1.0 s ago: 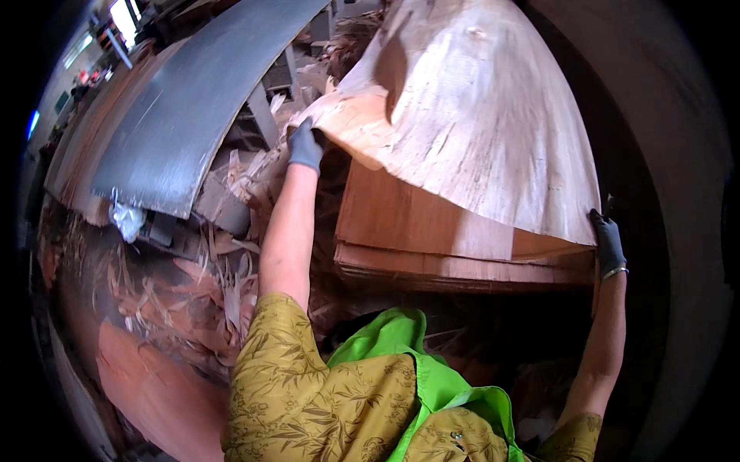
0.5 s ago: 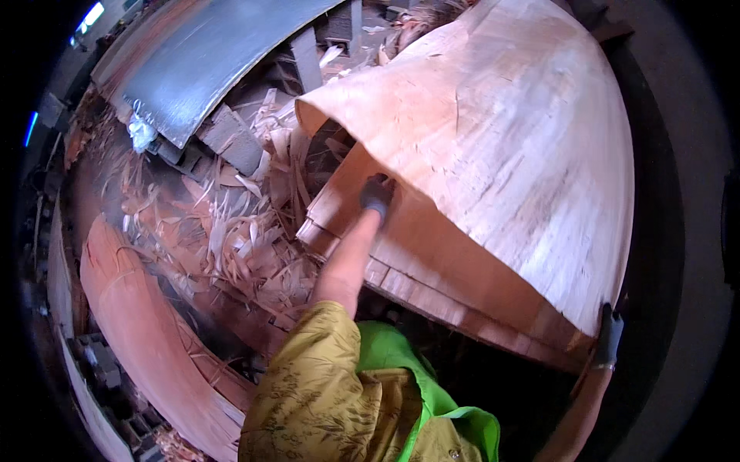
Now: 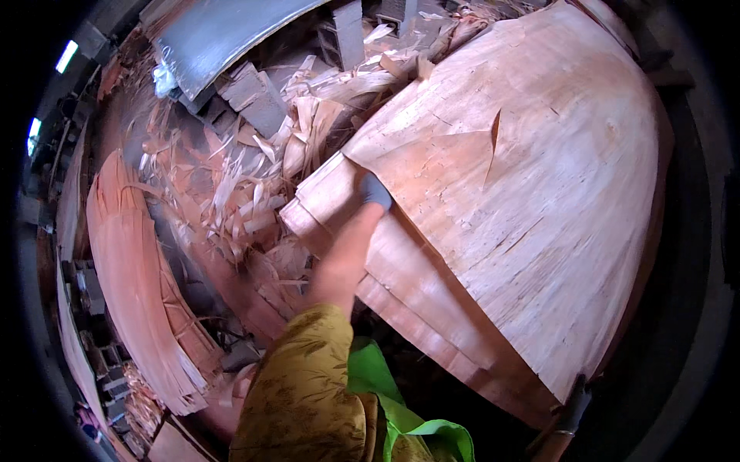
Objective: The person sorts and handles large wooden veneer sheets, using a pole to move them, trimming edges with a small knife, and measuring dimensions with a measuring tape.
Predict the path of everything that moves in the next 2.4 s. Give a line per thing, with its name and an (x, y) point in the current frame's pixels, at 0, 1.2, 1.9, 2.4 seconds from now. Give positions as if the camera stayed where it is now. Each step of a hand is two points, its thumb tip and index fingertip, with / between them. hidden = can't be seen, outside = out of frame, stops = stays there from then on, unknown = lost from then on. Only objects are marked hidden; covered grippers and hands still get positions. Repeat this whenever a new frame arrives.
large pale wood veneer sheet: (532, 173) (531, 108) (563, 147) (566, 162)
left hand: (388, 176)/(387, 175) (331, 108)/(334, 108) (290, 130)/(295, 129) (310, 166)/(302, 159)
right hand: (584, 375)/(592, 371) (562, 368)/(567, 369) (546, 379)/(551, 377) (564, 376)/(565, 377)

